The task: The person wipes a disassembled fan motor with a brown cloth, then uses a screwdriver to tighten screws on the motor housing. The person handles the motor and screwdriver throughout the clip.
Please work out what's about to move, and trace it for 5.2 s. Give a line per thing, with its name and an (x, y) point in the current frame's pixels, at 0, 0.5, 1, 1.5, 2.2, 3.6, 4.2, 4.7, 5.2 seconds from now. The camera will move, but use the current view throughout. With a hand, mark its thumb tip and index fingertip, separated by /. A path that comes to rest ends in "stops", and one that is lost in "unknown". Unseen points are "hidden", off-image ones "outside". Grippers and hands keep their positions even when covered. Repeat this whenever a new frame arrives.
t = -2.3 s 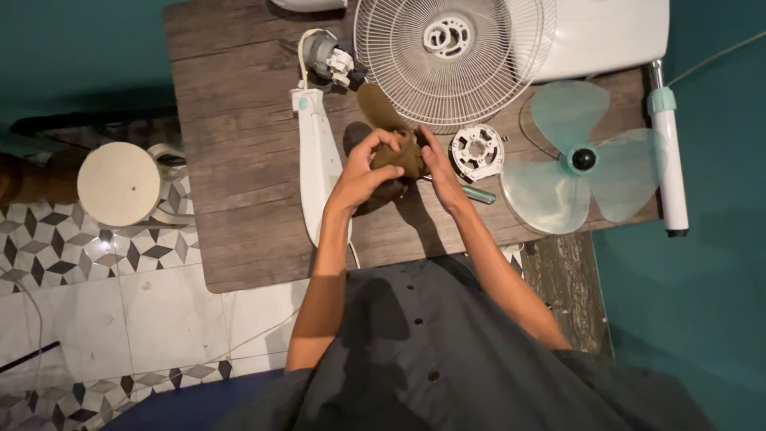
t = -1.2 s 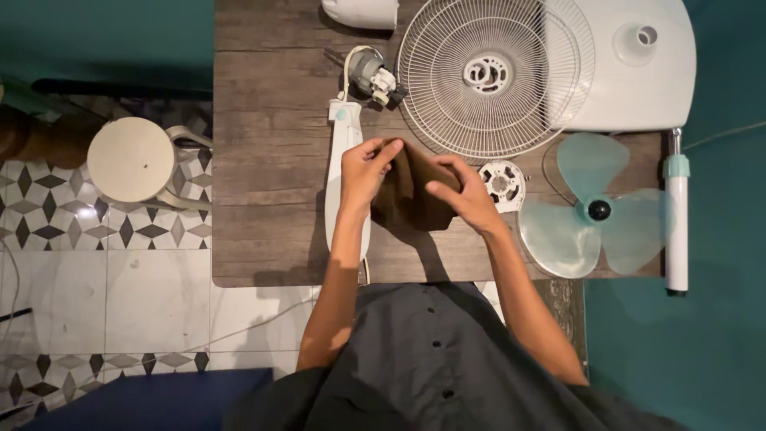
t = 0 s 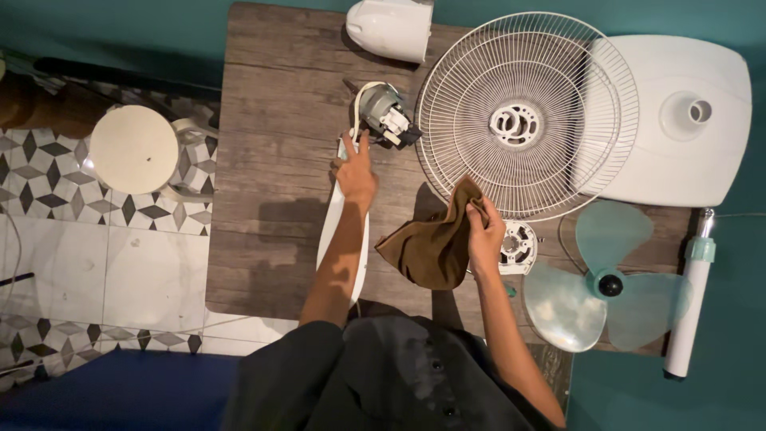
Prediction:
brown cloth: (436, 243) (435, 239) (424, 236) (407, 210) (390, 172) (375, 171) (375, 166) (387, 168) (383, 169)
fan motor with white neck column: (352, 174) (351, 194) (347, 209) (346, 209) (349, 197) (340, 201) stops
left hand: (369, 177)/(365, 130) (363, 179)/(348, 139) (352, 192)/(336, 154) (357, 188)/(341, 169) (347, 169)/(326, 169) (336, 162)/(327, 168) (328, 162)/(327, 164) (339, 161)/(329, 170) (343, 164)/(331, 170)
right hand: (470, 207)/(472, 193) (469, 206)/(476, 193) (448, 192)/(452, 179) (415, 142)/(420, 130) (322, 119)/(318, 109) (313, 161)/(308, 123) (314, 168)/(317, 128) (334, 142)/(338, 119) (330, 142)/(329, 113)

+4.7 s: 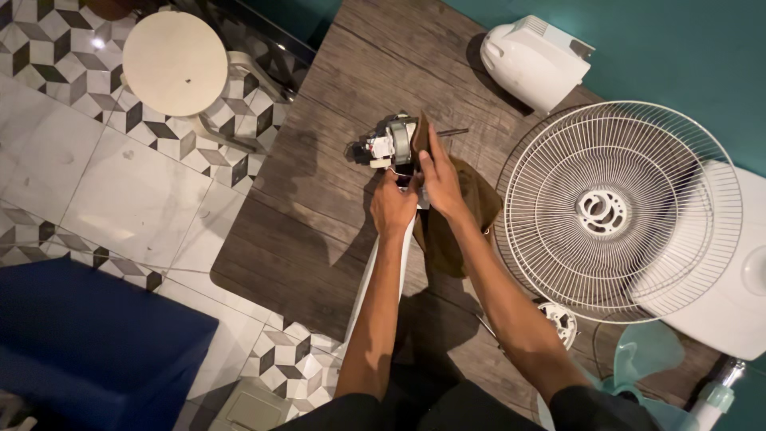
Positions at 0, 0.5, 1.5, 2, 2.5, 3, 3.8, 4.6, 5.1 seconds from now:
brown cloth: (466, 204) (463, 205) (457, 193) (460, 197) (465, 197) (468, 201) (468, 208) (448, 219) (446, 215)
right hand: (423, 154)/(433, 127) (418, 150)/(431, 119) (405, 182)/(402, 148) (411, 189)/(402, 167) (397, 181)/(397, 159) (425, 175)/(424, 156) (434, 139)/(436, 133) (422, 124)/(418, 109) (422, 135)/(418, 122)

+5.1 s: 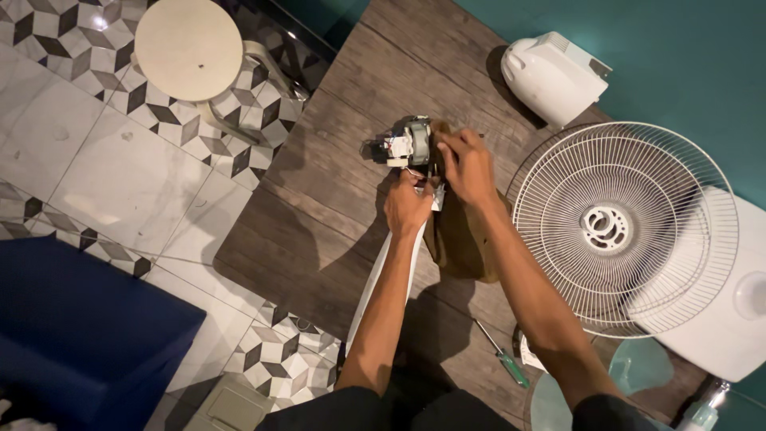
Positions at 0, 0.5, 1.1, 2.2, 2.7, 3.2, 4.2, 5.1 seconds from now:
brown cloth: (458, 225) (473, 205) (465, 189) (469, 186) (454, 189) (454, 175) (453, 174) (481, 189)
fan motor with white neck column: (414, 218) (412, 218) (408, 217) (406, 216) (406, 215) (405, 216) (407, 214) (399, 211)
right hand: (442, 146)/(440, 133) (424, 161)/(415, 141) (400, 132)/(398, 124) (423, 150)/(414, 125) (439, 173)/(428, 156) (400, 168)/(389, 156) (394, 159)/(390, 151) (565, 165)/(565, 148)

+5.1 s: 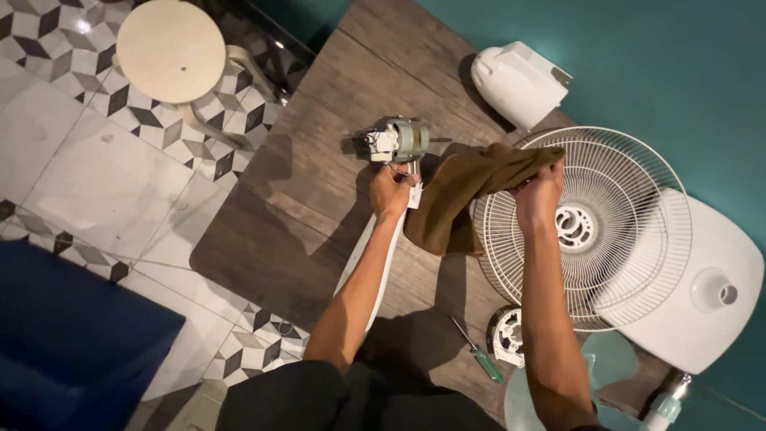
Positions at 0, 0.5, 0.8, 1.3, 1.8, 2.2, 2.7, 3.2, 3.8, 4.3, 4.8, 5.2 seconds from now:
brown cloth: (464, 186) (468, 184) (452, 180) (461, 193) (445, 164) (451, 178) (485, 211) (494, 269) (482, 224) (479, 226) (467, 233) (482, 231)
fan motor with white neck column: (388, 210) (382, 220) (385, 229) (391, 227) (390, 233) (390, 237) (391, 235) (393, 233) (391, 230) (394, 237) stops
left hand: (416, 178)/(404, 174) (419, 182)/(414, 177) (422, 197)/(414, 186) (430, 203)/(415, 184) (438, 204)/(426, 189) (432, 205)/(432, 196) (428, 210)/(434, 207) (431, 209)/(433, 204) (430, 212)/(432, 209) (435, 223)/(441, 214) (436, 219)/(439, 216) (437, 216)/(438, 214)
right hand: (541, 161)/(541, 146) (513, 172)/(524, 152) (437, 184)/(447, 164) (445, 203)/(444, 193) (433, 190)/(435, 167) (449, 195)/(449, 182) (524, 213)/(520, 208) (589, 299)/(584, 295) (495, 217)/(497, 211) (461, 210)/(487, 200) (483, 229)/(494, 212) (484, 238)/(490, 213)

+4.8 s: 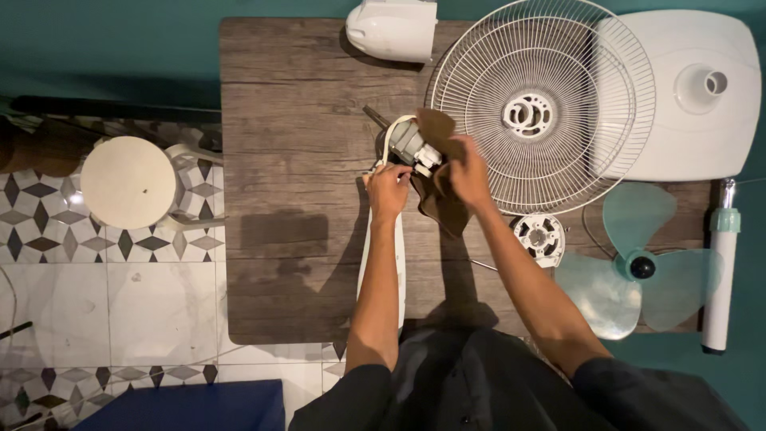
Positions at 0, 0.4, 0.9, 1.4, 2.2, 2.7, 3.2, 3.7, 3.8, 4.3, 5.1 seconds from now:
left hand: (409, 175)/(410, 171) (408, 172)/(408, 169) (408, 175)/(406, 171) (408, 176)/(408, 172) (407, 177)/(407, 172) (408, 175)/(408, 170) (398, 171)/(389, 158) (398, 180)/(384, 160) stops
right hand: (454, 158)/(454, 136) (454, 167)/(445, 142) (423, 169)/(435, 158) (427, 167)/(435, 147) (427, 166)/(434, 149) (427, 162)/(437, 137) (456, 139)/(459, 127) (421, 180)/(408, 161) (420, 190)/(403, 171) (420, 189)/(407, 169) (412, 163)/(405, 144)

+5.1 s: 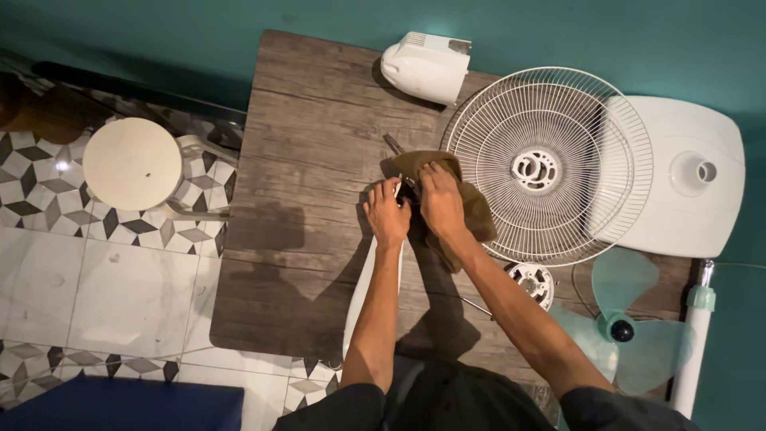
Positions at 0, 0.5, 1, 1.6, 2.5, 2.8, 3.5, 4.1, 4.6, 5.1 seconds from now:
brown cloth: (455, 198) (436, 194) (451, 200) (451, 196) (440, 195) (440, 194) (450, 199) (449, 199) (444, 202) (450, 198)
left hand: (407, 202)/(397, 182) (410, 200)/(397, 179) (411, 195)/(379, 173) stops
right hand: (426, 189)/(422, 170) (443, 178)/(437, 162) (431, 199)/(418, 183) (423, 188)/(414, 169) (432, 174)/(421, 159) (431, 177)/(422, 161) (416, 193)/(411, 172) (417, 193)/(410, 164) (419, 199)/(408, 170) (423, 202)/(416, 182)

